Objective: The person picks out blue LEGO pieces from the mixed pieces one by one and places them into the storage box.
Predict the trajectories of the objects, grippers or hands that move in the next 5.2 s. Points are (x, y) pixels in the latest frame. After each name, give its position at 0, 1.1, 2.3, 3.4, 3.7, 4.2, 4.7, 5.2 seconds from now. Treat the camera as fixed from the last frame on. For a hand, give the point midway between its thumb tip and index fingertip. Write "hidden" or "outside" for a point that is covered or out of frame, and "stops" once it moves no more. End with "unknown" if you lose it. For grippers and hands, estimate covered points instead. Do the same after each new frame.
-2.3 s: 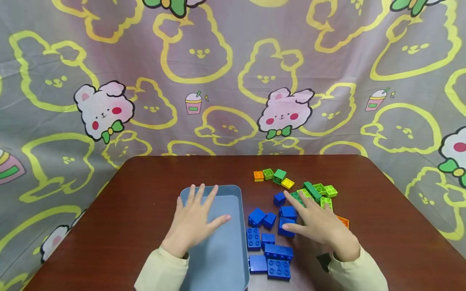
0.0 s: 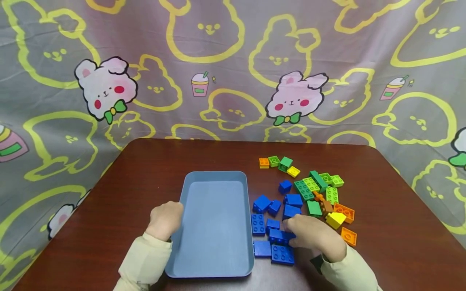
long blue 2x4 brick: (282, 237) (278, 231) (256, 229) (221, 250) (214, 258) (212, 261) stops
right hand: (288, 242) (284, 238) (263, 235) (228, 252) (221, 260) (218, 264) stops

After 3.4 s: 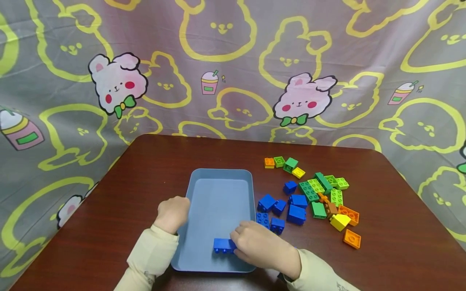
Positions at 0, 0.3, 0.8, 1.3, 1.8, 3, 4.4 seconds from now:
long blue 2x4 brick: (226, 246) (219, 254) (217, 257) stops
right hand: (234, 249) (227, 256) (223, 260) (223, 261) (222, 259) (272, 239) (281, 259)

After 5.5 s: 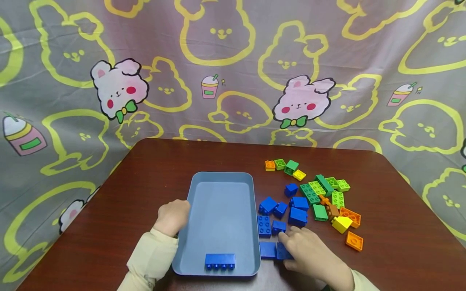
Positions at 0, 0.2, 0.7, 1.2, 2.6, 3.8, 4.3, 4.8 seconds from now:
blue 2x3 brick: (286, 251) (286, 250) (281, 245) (261, 234) (227, 238) (223, 242) stops
right hand: (283, 257) (283, 256) (277, 249) (256, 239) (224, 242) stops

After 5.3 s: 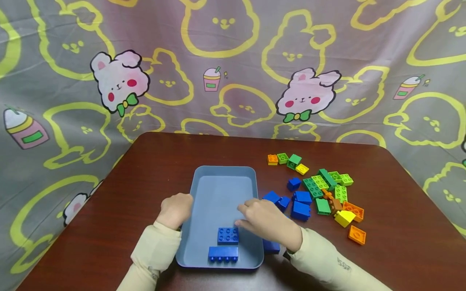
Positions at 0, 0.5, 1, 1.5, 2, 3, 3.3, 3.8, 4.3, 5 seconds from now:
small blue 2x2 brick: hidden hidden hidden (281, 222) (280, 222) (281, 220) (282, 217) (278, 212) (271, 207) (262, 210)
right hand: (238, 220) (256, 216) (271, 220) (275, 224) (277, 223) (280, 222) (282, 219) (278, 214) (270, 211) (260, 211)

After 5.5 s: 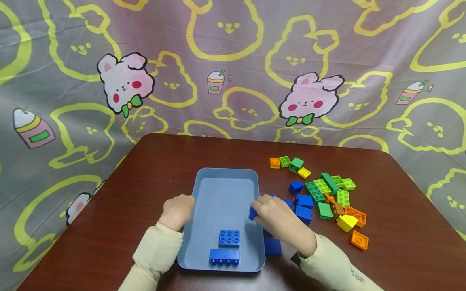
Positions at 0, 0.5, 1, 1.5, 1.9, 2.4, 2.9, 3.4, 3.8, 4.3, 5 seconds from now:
small blue 2x2 brick: (255, 213) (249, 215) (242, 217) (236, 221) stops
right hand: (252, 216) (246, 218) (239, 219) (234, 222) (232, 225) (231, 225) (231, 225) (230, 225) (233, 227) (237, 227) (243, 229)

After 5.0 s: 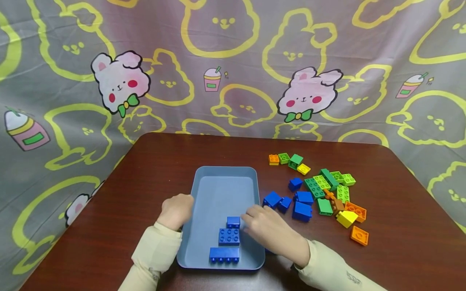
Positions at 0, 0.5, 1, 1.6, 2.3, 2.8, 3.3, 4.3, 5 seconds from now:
tall blue square brick: (270, 250) (270, 250) (270, 250) (270, 250) (271, 243) (271, 243) (271, 243) (271, 243) (272, 233)
right hand: (242, 227) (247, 230) (256, 232) (267, 235) (267, 245) (267, 247) (269, 248) (270, 247) (273, 236)

